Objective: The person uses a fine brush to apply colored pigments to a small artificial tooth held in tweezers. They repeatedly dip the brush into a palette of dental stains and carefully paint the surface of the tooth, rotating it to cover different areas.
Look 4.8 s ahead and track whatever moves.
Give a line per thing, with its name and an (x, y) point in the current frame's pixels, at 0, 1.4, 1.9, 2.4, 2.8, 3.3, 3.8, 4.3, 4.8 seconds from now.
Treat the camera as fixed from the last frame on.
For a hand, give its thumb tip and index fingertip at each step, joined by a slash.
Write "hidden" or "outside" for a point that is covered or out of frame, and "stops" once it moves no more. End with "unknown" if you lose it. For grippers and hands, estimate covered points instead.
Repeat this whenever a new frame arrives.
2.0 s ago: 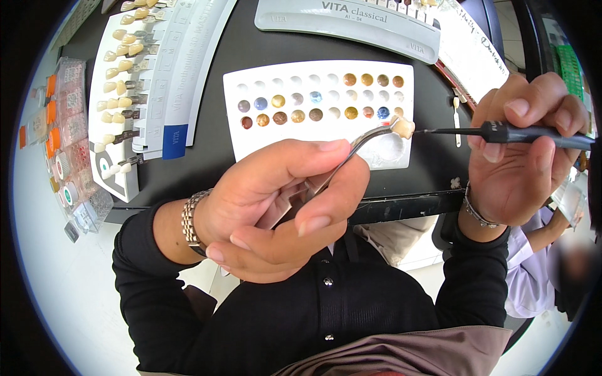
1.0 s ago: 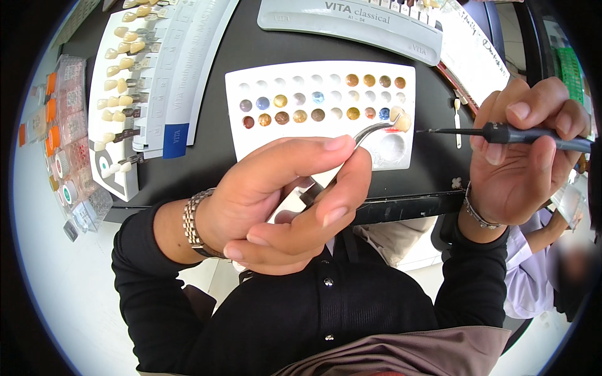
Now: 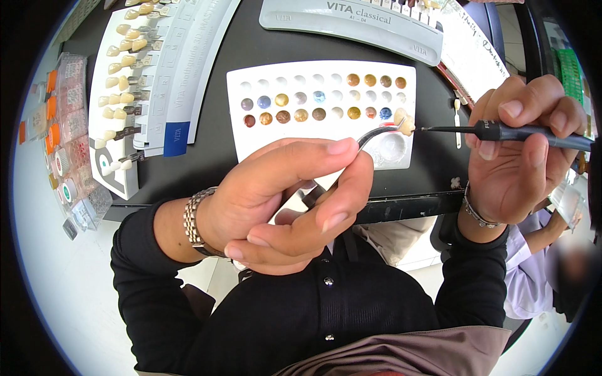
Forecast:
ivory artificial molar crown: (404, 122) (405, 123) (405, 120) (408, 126) (404, 119) (406, 128) (405, 129) (404, 113) (408, 144)
curved metal tweezers: (339, 177) (331, 182) (333, 180) (332, 184) (330, 178) (331, 179) (332, 179) (333, 179) (340, 190)
fine black-handled brush: (517, 133) (518, 135) (521, 130) (522, 147) (530, 144) (524, 147) (526, 144) (531, 134) (533, 155)
left hand: (339, 131)/(318, 216) (343, 136)/(329, 224) (356, 140)/(355, 223) (351, 144)/(348, 233) (334, 128)/(332, 245) (334, 130)/(298, 244) (334, 131)/(293, 241) (334, 123)/(326, 215) (341, 139)/(292, 231)
right hand: (538, 146)/(551, 116) (543, 160)/(551, 124) (546, 150)/(554, 110) (543, 162)/(561, 135) (553, 160)/(566, 135) (543, 165)/(556, 139) (548, 164)/(560, 135) (551, 137)/(559, 114) (556, 176)/(569, 141)

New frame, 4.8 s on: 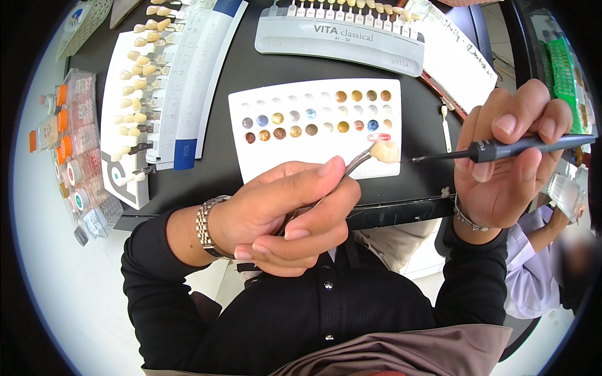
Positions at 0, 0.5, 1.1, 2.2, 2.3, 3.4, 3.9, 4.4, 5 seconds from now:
ivory artificial molar crown: (386, 151) (389, 156) (393, 161) (391, 160) (391, 160) (389, 150) (386, 156) (383, 160) (367, 142)
fine black-handled brush: (506, 149) (502, 152) (499, 152) (501, 158) (499, 155) (492, 147) (496, 146) (498, 142) (510, 134)
right hand: (532, 167)/(544, 130) (527, 169)/(540, 134) (525, 175)/(538, 134) (527, 181)/(542, 138) (528, 179)/(539, 135) (522, 166)/(532, 129) (522, 161)/(534, 125) (524, 155)/(533, 120) (538, 146)/(542, 113)

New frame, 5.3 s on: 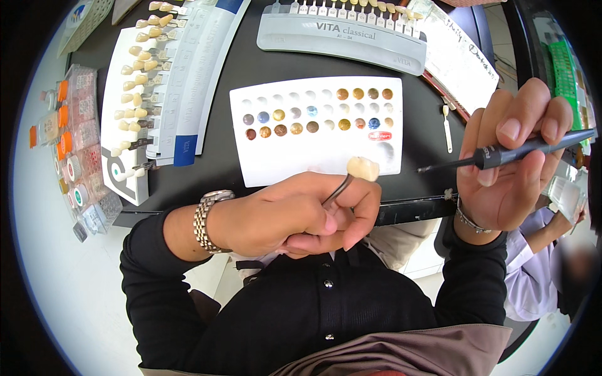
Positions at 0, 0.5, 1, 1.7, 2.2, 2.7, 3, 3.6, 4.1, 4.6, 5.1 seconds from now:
ivory artificial molar crown: (363, 169) (381, 188) (376, 186) (379, 196) (397, 167) (397, 163) (387, 185) (390, 209) (395, 188) stops
curved metal tweezers: (329, 200) (338, 208) (335, 206) (337, 215) (357, 190) (357, 187) (370, 213) (367, 215) (369, 194) stops
fine black-handled brush: (508, 155) (496, 187) (485, 178) (490, 190) (510, 170) (515, 175) (509, 205) (491, 255) (495, 222) (494, 217) (490, 219)
left hand: (335, 227)/(341, 243) (357, 230)/(347, 245) (355, 226)/(342, 247) (357, 236)/(338, 256) (368, 195)/(370, 214) (359, 187)/(353, 219) (357, 215)/(352, 250) (358, 230)/(365, 235) (360, 210)/(370, 219) (361, 207)/(370, 216) unknown
right hand: (535, 170)/(547, 133) (525, 221)/(546, 169) (515, 213)/(538, 163) (522, 223)/(545, 172) (537, 193)/(555, 159) (540, 195)/(553, 163) (534, 220)/(548, 199) (498, 293)/(529, 264) (506, 262)/(536, 234) (503, 263)/(537, 231) (499, 266)/(535, 231)

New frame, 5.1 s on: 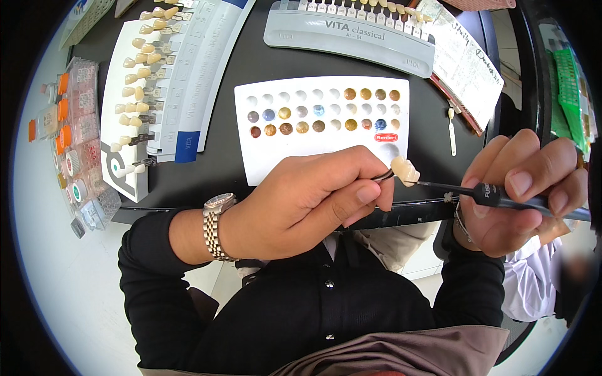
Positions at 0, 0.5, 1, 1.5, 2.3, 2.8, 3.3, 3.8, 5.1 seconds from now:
ivory artificial molar crown: (407, 171) (408, 171) (411, 174) (411, 175) (394, 190) (237, 312) (253, 346) outside (294, 375)
curved metal tweezers: (379, 176) (379, 176) (377, 175) (378, 176) (376, 196) hidden hidden hidden hidden
fine black-handled brush: (503, 197) (514, 197) (510, 201) (507, 200) (572, 121) (485, 169) (502, 230) (507, 311) outside
single tooth shade tab: (452, 131) (452, 131) (452, 131) (452, 131) (452, 131) (452, 131) (452, 131) (472, 299) outside
right hand: (515, 245)/(548, 208) (528, 236)/(556, 204) (526, 240)/(553, 210) (524, 234)/(552, 204) (588, 166)/(581, 122) (482, 160)/(491, 157) (459, 133)/(470, 129) (468, 312)/(470, 294) outside

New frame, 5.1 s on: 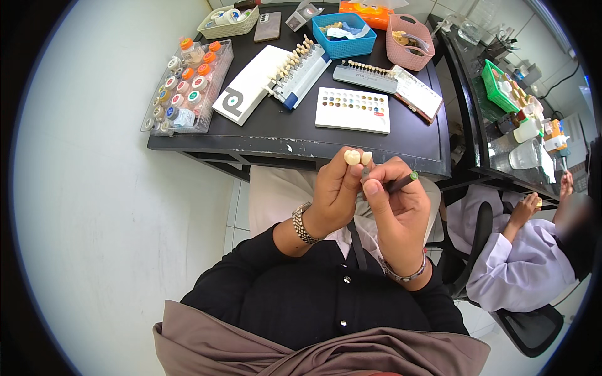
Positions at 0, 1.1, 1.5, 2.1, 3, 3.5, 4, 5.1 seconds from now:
ivory artificial molar crown: (352, 157) (348, 167) (347, 166) (357, 161) (369, 143) (373, 151) hidden (328, 203)
fine black-handled brush: (401, 183) (394, 196) (394, 196) (403, 191) (401, 188) (405, 193) (406, 200) (392, 238)
single tooth shade tab: (366, 167) (360, 177) (358, 177) (377, 168) (380, 159) (378, 165) (380, 168) (348, 214)
left hand: (356, 166)/(367, 167) (352, 173)/(364, 174) (350, 174)/(364, 173) (356, 170)/(367, 172) (351, 165)/(361, 179) (350, 165)/(355, 187) unknown
right hand: (367, 186)/(370, 181) (360, 194)/(364, 191) (360, 195)/(363, 191) (373, 186)/(375, 181) (378, 175)/(380, 174) (375, 181)/(376, 177) (376, 186)/(377, 181) (349, 228)/(354, 226)

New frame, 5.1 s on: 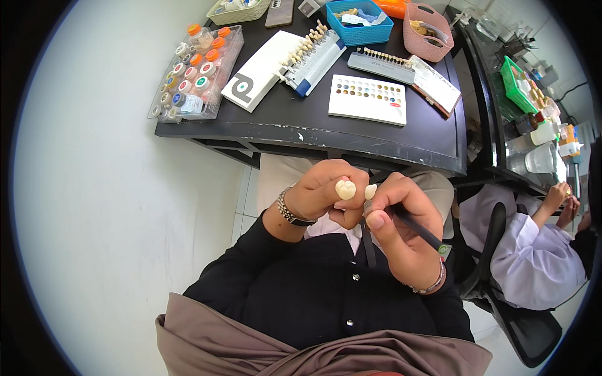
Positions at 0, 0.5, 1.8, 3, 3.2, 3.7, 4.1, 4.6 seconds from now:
ivory artificial molar crown: (345, 189) (342, 165) (365, 182) (377, 156) (376, 157) (377, 175) (376, 189) (385, 186)
fine black-handled brush: (419, 228) (409, 213) (415, 225) (416, 182) (416, 183) (421, 209) (421, 230) (429, 230)
single tooth shade tab: (369, 199) (368, 186) (380, 192) (389, 162) (387, 162) (390, 181) (390, 194) (398, 193)
left hand: (344, 184)/(338, 206) (334, 172)/(342, 203) (359, 183)/(361, 204) (376, 155)/(375, 177) (375, 153)/(373, 176) (373, 171)/(372, 194) (369, 187)/(375, 202) (378, 183)/(380, 203)
right hand: (370, 217)/(375, 214) (372, 208)/(378, 205) (377, 210)/(380, 208) (388, 174)/(391, 175) (387, 176)/(390, 176) (385, 193)/(392, 194) (382, 206)/(388, 204) (388, 206)/(395, 204)

